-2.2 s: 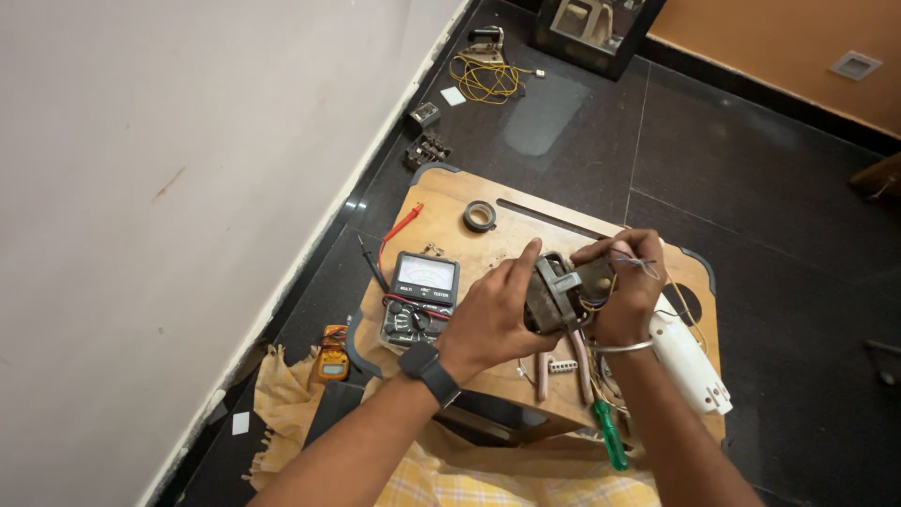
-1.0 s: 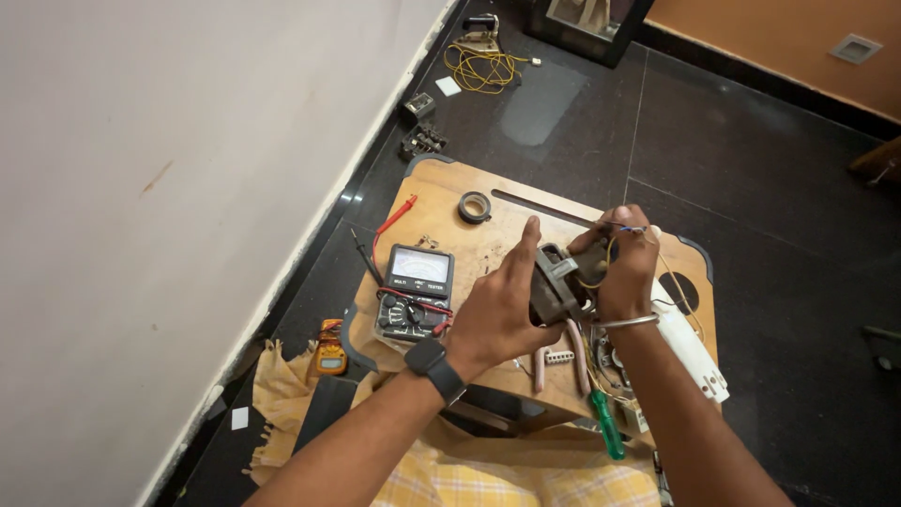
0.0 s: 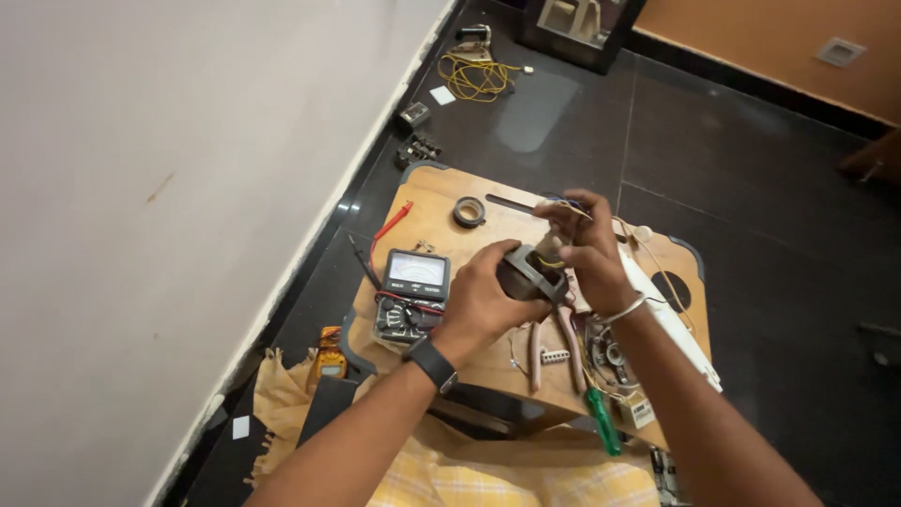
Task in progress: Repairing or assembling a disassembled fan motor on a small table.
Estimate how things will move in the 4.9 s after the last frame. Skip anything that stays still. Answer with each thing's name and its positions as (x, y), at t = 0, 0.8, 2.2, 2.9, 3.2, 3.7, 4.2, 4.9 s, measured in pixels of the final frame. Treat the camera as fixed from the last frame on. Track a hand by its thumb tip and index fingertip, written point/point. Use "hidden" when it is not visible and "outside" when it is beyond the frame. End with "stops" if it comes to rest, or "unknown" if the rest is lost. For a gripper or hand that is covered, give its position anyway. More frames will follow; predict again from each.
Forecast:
metal fan motor with plastic gearbox: (535, 275) (539, 268) (493, 250) (498, 252) (499, 249) (492, 251) (481, 245) (470, 246)
left hand: (546, 307)/(515, 245) (560, 294)/(503, 238) (491, 230)/(486, 231) (501, 238)/(488, 233) (503, 235)/(488, 230) (464, 228)/(477, 229) (456, 225)/(468, 227) (428, 222)/(468, 225)
right hand: (570, 248)/(571, 197) (549, 319)/(568, 246) (543, 323)/(550, 316) (534, 322)/(545, 315) (541, 318)/(536, 319) (546, 307)/(550, 317) (531, 321)/(551, 306) (544, 299)/(556, 310)

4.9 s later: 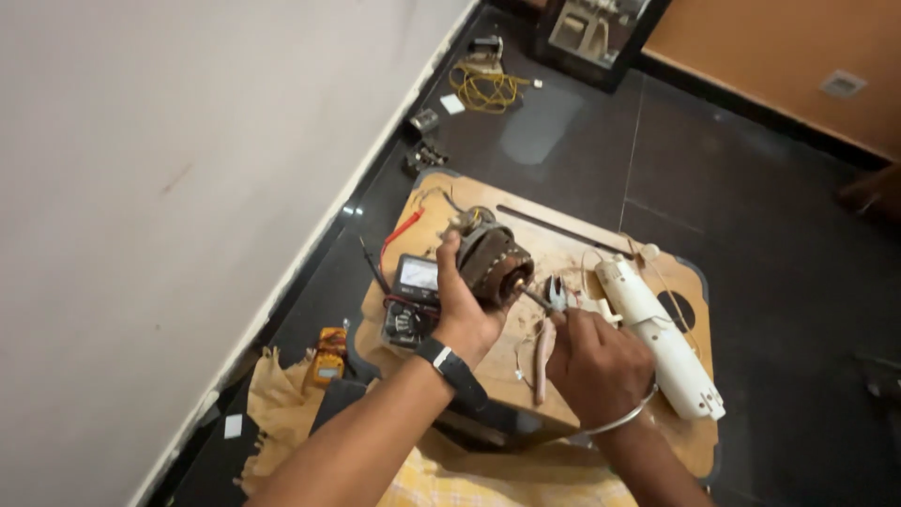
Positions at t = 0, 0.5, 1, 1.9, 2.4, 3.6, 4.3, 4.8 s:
metal fan motor with plastic gearbox: (489, 261) (489, 250) (494, 249) (503, 264) (509, 264) (542, 276) (539, 277) (547, 275)
left hand: (449, 234)/(486, 239) (458, 226)/(476, 226) (474, 223)/(487, 228) (502, 240)/(494, 238) (514, 245)/(483, 238) (565, 287)/(501, 228) (565, 291)/(501, 225) (576, 299)/(508, 224)
right hand: (560, 316)/(571, 327) (566, 311)/(554, 328) (541, 310)/(533, 327) (530, 326)/(542, 321) (524, 334)/(540, 325) (581, 259)/(566, 233) (576, 250)/(575, 234) (624, 208)/(588, 225)

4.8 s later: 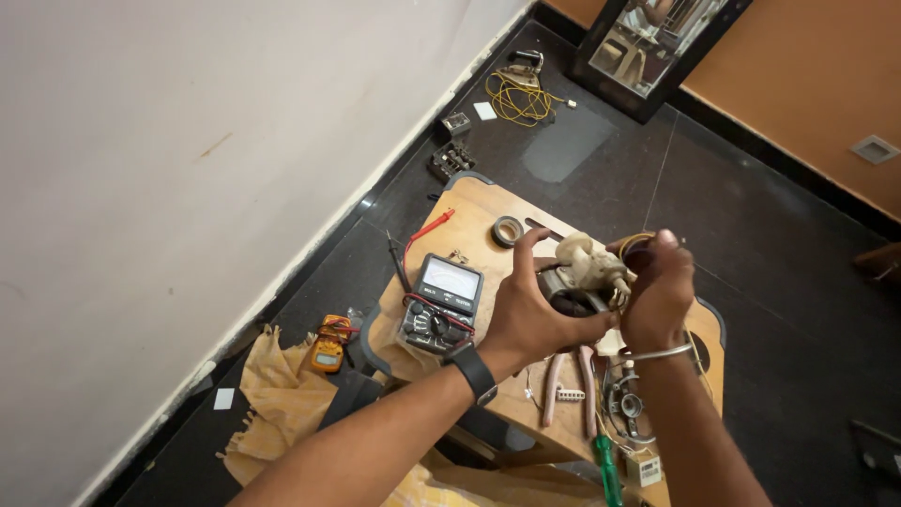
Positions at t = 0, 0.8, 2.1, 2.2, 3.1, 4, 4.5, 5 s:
metal fan motor with plastic gearbox: (580, 289) (589, 300) (545, 280) (549, 281) (545, 281) (553, 286) (544, 283) (553, 286)
left hand: (610, 318)/(547, 230) (614, 343)/(564, 236) (564, 260)/(502, 241) (568, 264)/(507, 242) (550, 260)/(501, 252) (563, 271)/(528, 246) (551, 264)/(518, 245) (575, 287)/(535, 243)
right hand: (672, 233)/(628, 245) (702, 236)/(647, 248) (561, 341)/(545, 363) (561, 339)/(544, 353) (568, 342)/(548, 358) (569, 358)/(548, 365) (567, 361)/(561, 365) (548, 364)/(543, 363)

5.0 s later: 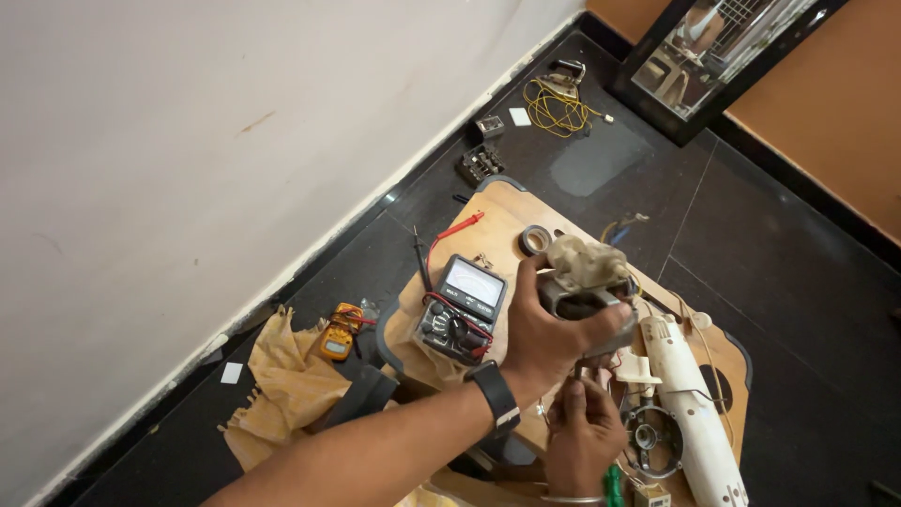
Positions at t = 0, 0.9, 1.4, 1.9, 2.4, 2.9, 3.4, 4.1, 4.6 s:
metal fan motor with plastic gearbox: (588, 304) (628, 336) (634, 338) (632, 340) (610, 323) (594, 313) (581, 313) (600, 333) (599, 337)
left hand: (621, 310)/(577, 259) (661, 383)/(610, 281) (657, 396)/(628, 272) (659, 389)/(595, 250) (633, 340)/(558, 241) (605, 305)/(579, 265) (573, 276)/(570, 290) (595, 307)/(593, 288) (600, 318)/(597, 285)
right hand: (572, 383)/(566, 382) (561, 375)/(549, 347) (570, 390)/(552, 379) (572, 381)/(606, 354) (614, 382)/(608, 367) (609, 390)/(582, 389) (606, 390)/(589, 413) (610, 398)/(600, 379) (592, 400)/(594, 393)

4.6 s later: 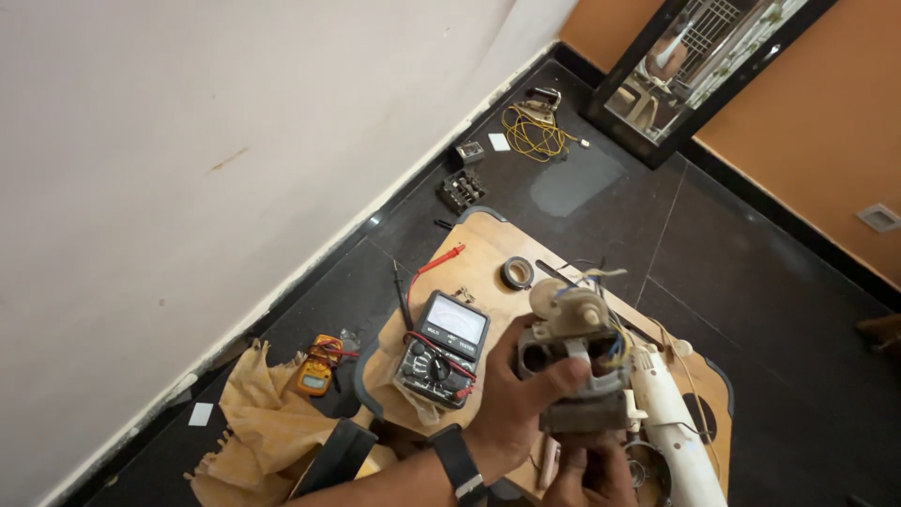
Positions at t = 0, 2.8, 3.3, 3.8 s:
metal fan motor with plastic gearbox: (576, 373) (586, 380) (596, 394) (564, 372)
left hand: (573, 363)/(571, 323) (561, 351)/(580, 330) (567, 387)/(589, 336) (549, 329)/(573, 334)
right hand: (571, 434)/(573, 426) (611, 444)/(601, 432) unknown

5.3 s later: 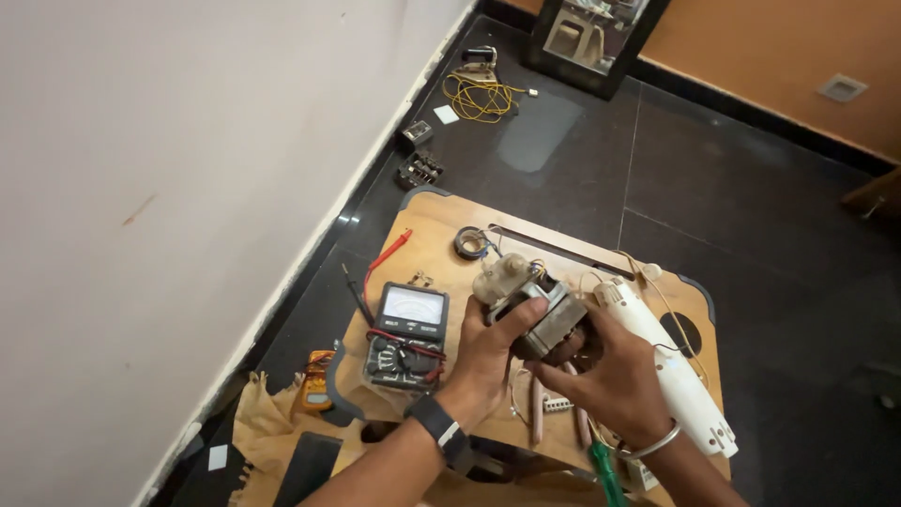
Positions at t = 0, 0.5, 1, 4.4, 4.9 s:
metal fan motor with plastic gearbox: (536, 314) (529, 318) (533, 319) (517, 293) (513, 288)
left hand: (537, 305)/(519, 278) (530, 307)/(507, 284) (540, 311)/(532, 305) (515, 273)/(518, 276) (506, 267)/(511, 273)
right hand: (535, 366)/(567, 301) (529, 367)/(564, 297) (532, 369)/(564, 301) (769, 368)/(748, 344) (554, 360)/(571, 320)

